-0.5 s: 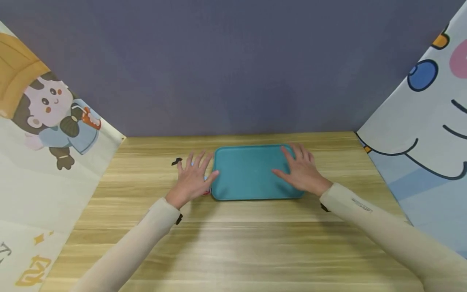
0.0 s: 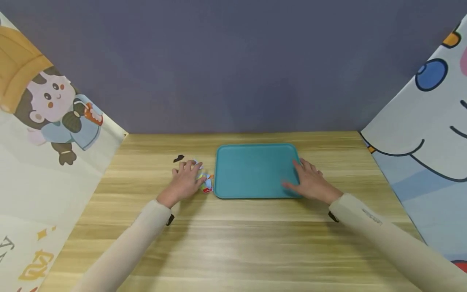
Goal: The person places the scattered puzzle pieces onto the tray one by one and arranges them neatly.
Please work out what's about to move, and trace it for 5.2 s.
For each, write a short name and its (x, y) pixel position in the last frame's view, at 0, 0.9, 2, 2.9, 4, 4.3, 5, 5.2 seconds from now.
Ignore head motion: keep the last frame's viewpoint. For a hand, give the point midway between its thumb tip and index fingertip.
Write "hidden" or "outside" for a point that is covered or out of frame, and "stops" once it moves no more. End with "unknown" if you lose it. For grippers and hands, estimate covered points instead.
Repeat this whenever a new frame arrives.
blue puzzle piece with yellow pattern: (204, 176) (204, 176) (211, 160) (229, 156) stops
black puzzle piece: (184, 178) (184, 178) (184, 178) (184, 178) (184, 178) (184, 178) (218, 162) (217, 162)
left hand: (205, 171) (204, 177) (213, 161) (232, 158) (230, 154) (217, 157) (218, 163) (217, 162)
right hand: (292, 172) (298, 185) stops

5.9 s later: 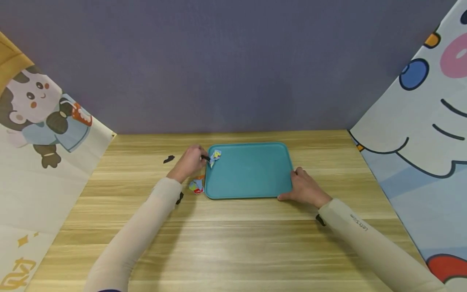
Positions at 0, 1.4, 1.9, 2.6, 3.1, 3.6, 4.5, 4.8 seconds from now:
curved blue puzzle piece with yellow tip: hidden (191, 166) (189, 168) (195, 159) (193, 164) (193, 165) (203, 154) (214, 153)
left hand: (208, 160) (191, 159) (189, 162) (198, 159) (191, 163) (191, 168) (199, 159) (210, 157)

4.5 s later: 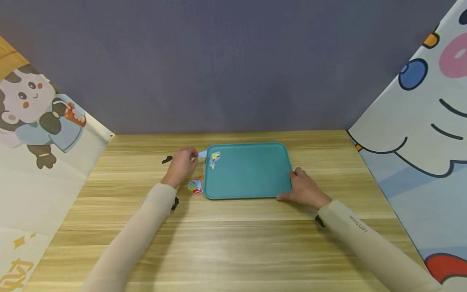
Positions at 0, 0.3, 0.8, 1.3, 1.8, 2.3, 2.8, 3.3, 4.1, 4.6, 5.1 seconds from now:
curved blue puzzle piece with yellow tip: (201, 154) (213, 153) (223, 153) (230, 155) (233, 153) (234, 155) (231, 155) stops
left hand: (198, 159) (208, 157) (220, 158) (226, 157) (231, 156) (232, 156) (232, 158) (213, 158) (187, 166) (191, 170) (189, 166)

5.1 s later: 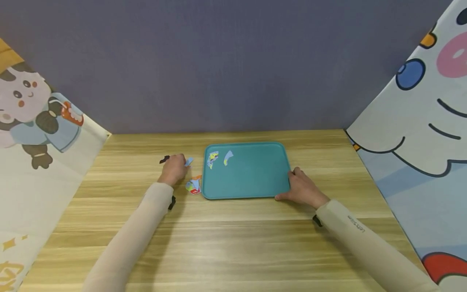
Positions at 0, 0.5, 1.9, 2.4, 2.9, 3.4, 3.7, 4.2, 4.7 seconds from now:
light blue strip puzzle piece: (189, 162) (190, 158) (224, 150) (237, 151) (239, 153) (241, 155) (242, 156) stops
left hand: (187, 166) (189, 163) (222, 154) (236, 154) (240, 159) (240, 162) (241, 163) (235, 159) (215, 160)

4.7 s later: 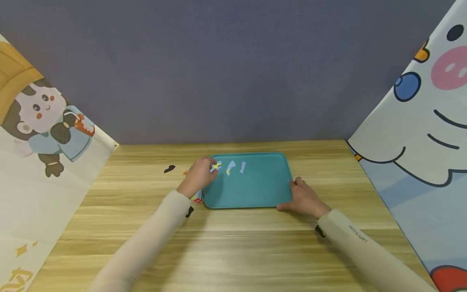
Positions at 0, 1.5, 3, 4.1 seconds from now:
light blue triangular puzzle piece: (199, 195) (199, 190) (198, 181) (219, 187)
left hand: (218, 168) (201, 191) (202, 183) (217, 192)

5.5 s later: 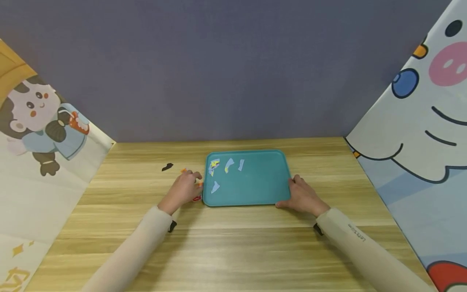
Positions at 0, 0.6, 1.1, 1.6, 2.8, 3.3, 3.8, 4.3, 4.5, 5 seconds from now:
red, green and yellow puzzle piece: (196, 198) (194, 195) (194, 195) (193, 192) (214, 184) (229, 188) stops
left hand: (203, 184) (196, 198) (194, 197) (192, 194) (213, 186) (228, 188) (232, 190) (232, 190) (231, 188) (212, 178)

